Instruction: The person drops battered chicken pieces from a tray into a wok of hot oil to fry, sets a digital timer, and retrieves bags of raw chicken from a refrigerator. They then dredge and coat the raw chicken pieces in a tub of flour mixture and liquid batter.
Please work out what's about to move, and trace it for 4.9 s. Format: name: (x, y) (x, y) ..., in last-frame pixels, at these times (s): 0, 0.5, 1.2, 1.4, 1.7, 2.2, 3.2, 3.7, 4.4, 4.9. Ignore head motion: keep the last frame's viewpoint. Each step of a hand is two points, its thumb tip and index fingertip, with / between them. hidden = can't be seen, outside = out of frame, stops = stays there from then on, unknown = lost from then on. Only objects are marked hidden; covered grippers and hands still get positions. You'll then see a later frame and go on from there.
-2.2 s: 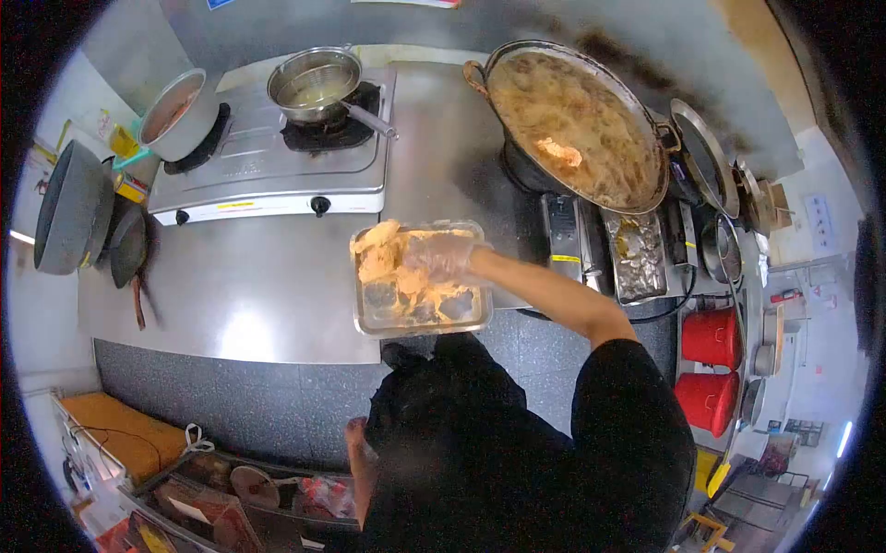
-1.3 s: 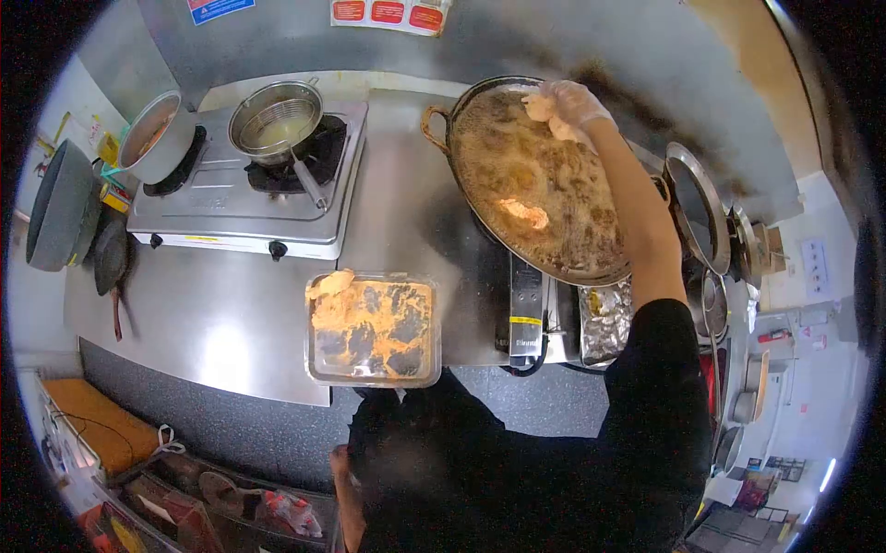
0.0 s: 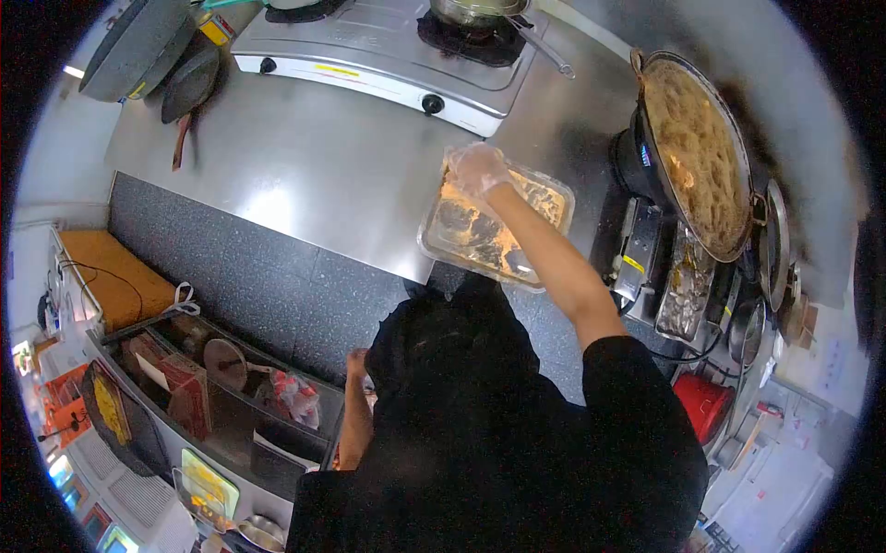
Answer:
battered chicken piece: (457, 166) (512, 191) (727, 218) (709, 223) (709, 223) (709, 223) hidden hidden hidden hidden
battered chicken piece: (489, 173) (489, 173) (489, 173) (489, 173) (489, 173) (493, 175) (768, 180) (743, 153) hidden hidden
left hand: (367, 349)/(370, 349) (369, 339)/(372, 339) (365, 323)/(364, 323) (367, 316)/(368, 314) (363, 326)/(364, 328) (363, 333)/(363, 335) (399, 324)/(401, 324) (413, 350)/(413, 351) (348, 333)/(350, 337) (347, 352)/(345, 352)
right hand: (463, 170)/(463, 161) (507, 182)/(509, 175) (745, 217)/(745, 213) (728, 215)/(732, 215) (733, 200)/(733, 201) (504, 188)/(513, 173) (778, 171)/(782, 157) (748, 142)/(753, 147) (555, 378)/(548, 378) (495, 324)/(500, 312)

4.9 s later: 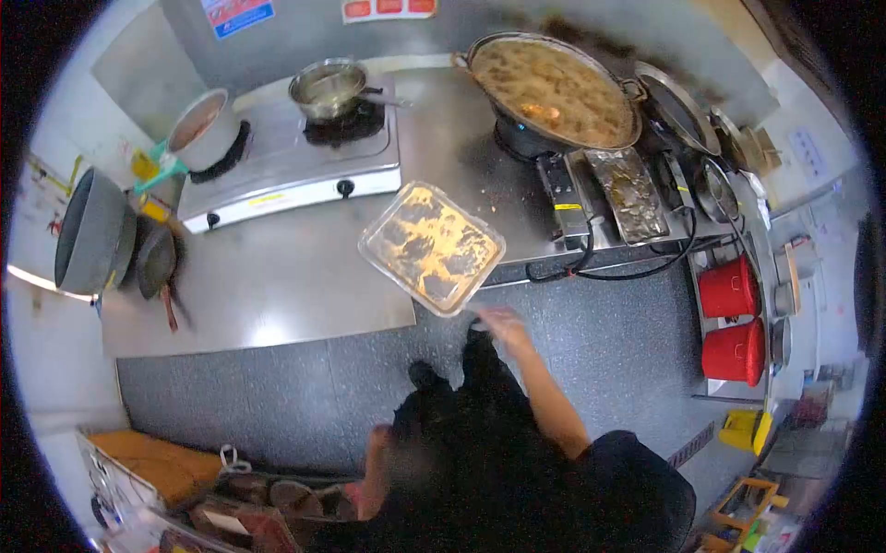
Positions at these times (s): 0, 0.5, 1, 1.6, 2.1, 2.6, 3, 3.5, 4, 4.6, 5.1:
rectangular metal tray: (432, 247) (457, 264) (679, 368) (722, 371) (776, 296) (810, 281) (798, 278) (797, 281) (797, 281) hidden hidden
left hand: (390, 424)/(389, 426) (381, 413)/(387, 412) (550, 360)/(545, 363) (645, 335)/(638, 332) (705, 293)/(703, 291) (726, 293)/(724, 292) (731, 270)/(729, 270) (743, 265)/(742, 267) (743, 301)/(740, 304) (750, 303)/(747, 306) (728, 382)/(725, 385)
right hand: (481, 317)/(482, 307) (507, 314)/(500, 313) (691, 415)/(681, 414) (716, 395)/(709, 395) (779, 321)/(775, 321) (812, 295)/(809, 293) (804, 297)/(802, 297) (817, 291)/(816, 294) (807, 283)/(807, 284) (808, 275)/(809, 274) (776, 288)/(773, 285)

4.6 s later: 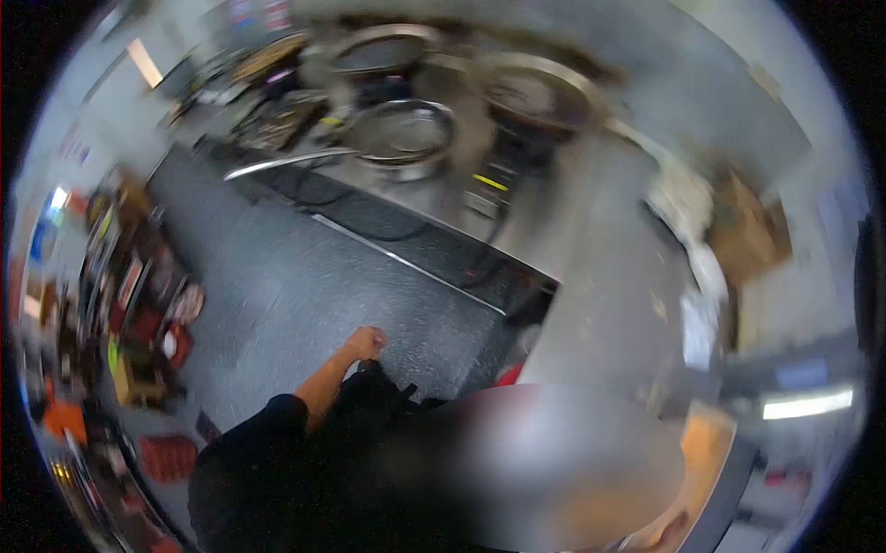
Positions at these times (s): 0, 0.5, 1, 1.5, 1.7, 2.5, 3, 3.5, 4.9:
left hand: (381, 348)/(373, 348) (277, 403)/(276, 403) (254, 424)/(258, 430) (183, 336)/(187, 338) (154, 304)/(158, 305) (92, 258)/(90, 259) (92, 255)/(88, 258) (90, 259)/(87, 257) (90, 268)/(88, 267)
right hand: (687, 495)/(696, 495) (403, 350)/(410, 341) (319, 319)/(322, 321) (249, 261)/(254, 260) (208, 242)/(212, 239) (171, 239)/(176, 240) (153, 212)/(155, 214) (140, 251)/(143, 253) (144, 261)/(147, 264)

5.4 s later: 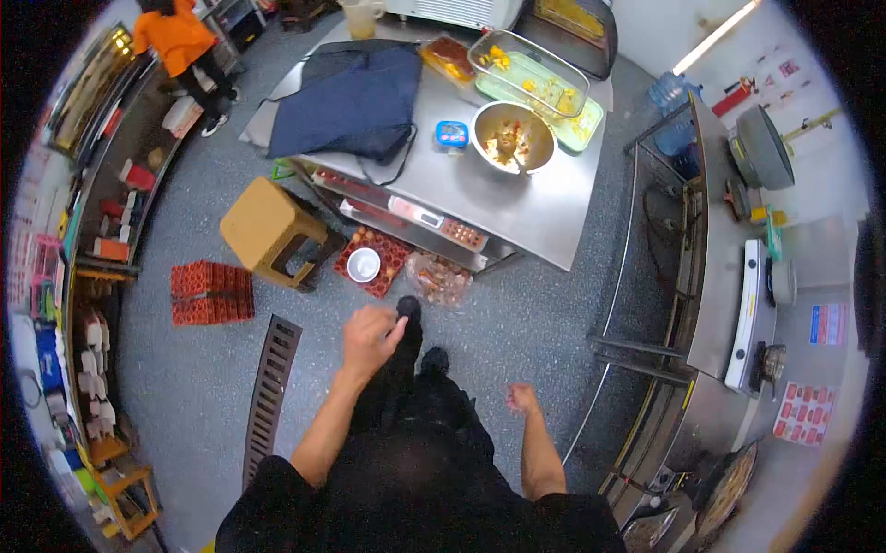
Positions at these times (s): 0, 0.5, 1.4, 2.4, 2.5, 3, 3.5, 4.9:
left hand: (400, 320)/(387, 328) (245, 475)/(254, 488) (172, 539)/(181, 542) unknown
right hand: (509, 383)/(506, 387) (431, 408)/(437, 411) (207, 446)/(211, 448) (177, 529)/(176, 526) (180, 536)/(180, 534) outside outside outside

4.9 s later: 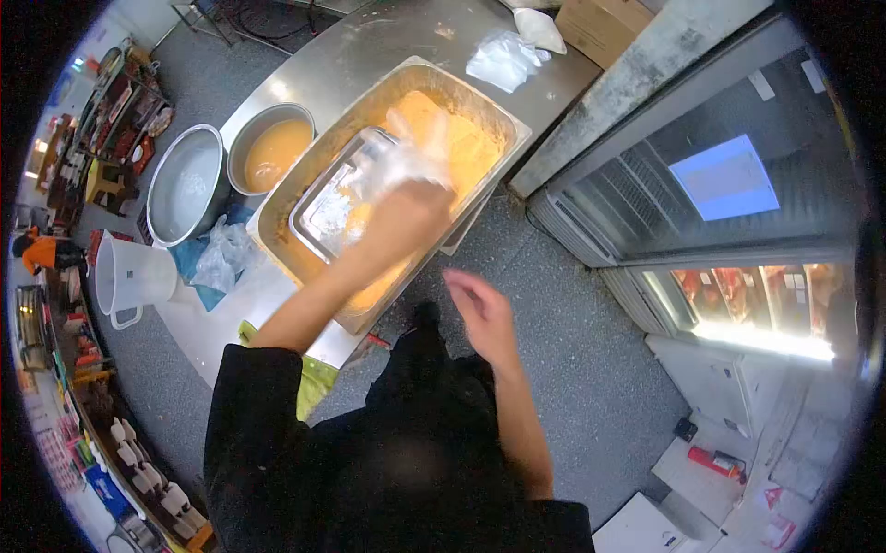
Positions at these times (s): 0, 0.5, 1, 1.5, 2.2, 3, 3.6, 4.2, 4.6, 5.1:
glass refrigerator door: (748, 304) (748, 304) (748, 304) (806, 313) (799, 359) (812, 404) stops
left hand: (443, 209)/(436, 205) (638, 280)/(639, 271) (709, 335)/(708, 333) (655, 300)/(655, 292) (543, 367)/(537, 360) (696, 326)/(694, 317) (662, 326)/(656, 316) stops
right hand: (463, 294)/(459, 280) (656, 249)/(627, 222) (749, 285)/(743, 266) (761, 268)/(762, 264) (714, 378)/(714, 380) (744, 369)/(740, 368) (826, 326)/(823, 323) (833, 285)/(841, 277) (839, 257)/(841, 248) (846, 262)/(844, 259)

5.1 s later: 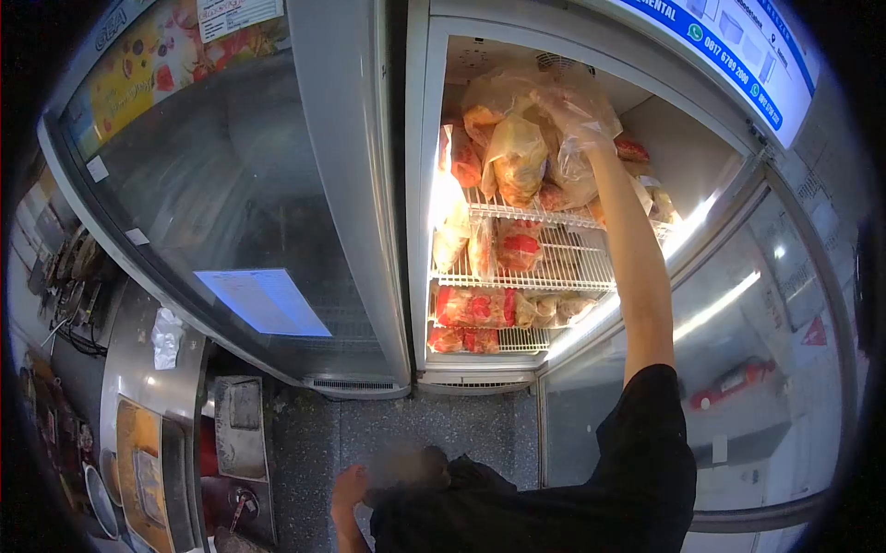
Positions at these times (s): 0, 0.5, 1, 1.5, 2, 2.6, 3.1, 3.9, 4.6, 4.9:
yellowish plastic bag of chicken: (516, 155) (526, 157) (526, 157) (526, 157) (526, 157) (526, 157) (526, 157) (526, 157) (549, 143) (541, 126)
red and white plastic bag: (468, 138) (458, 139) (513, 94) (474, 112) stops
beige labelled bag of chicken: (579, 145) (579, 145) (579, 145) (579, 145) (580, 159) (597, 161) (616, 158) (605, 158) (636, 158) (636, 158)
left hand: (368, 476)/(364, 469) (370, 473)/(367, 466) (374, 477)/(367, 468) (386, 469)/(381, 461) (394, 460)/(390, 452) (389, 459)/(383, 451) (386, 457)/(382, 450) (383, 462)/(379, 454) (379, 468)/(374, 460) (376, 467)/(370, 459)
right hand: (535, 98)/(539, 98) (454, 156)/(446, 147) (528, 103)/(522, 89) (452, 161)/(438, 142) (592, 179)/(595, 155) (619, 173)/(621, 170) (644, 159)/(639, 160) (615, 170)/(616, 162) (556, 153)/(569, 151) (517, 154)/(521, 134)

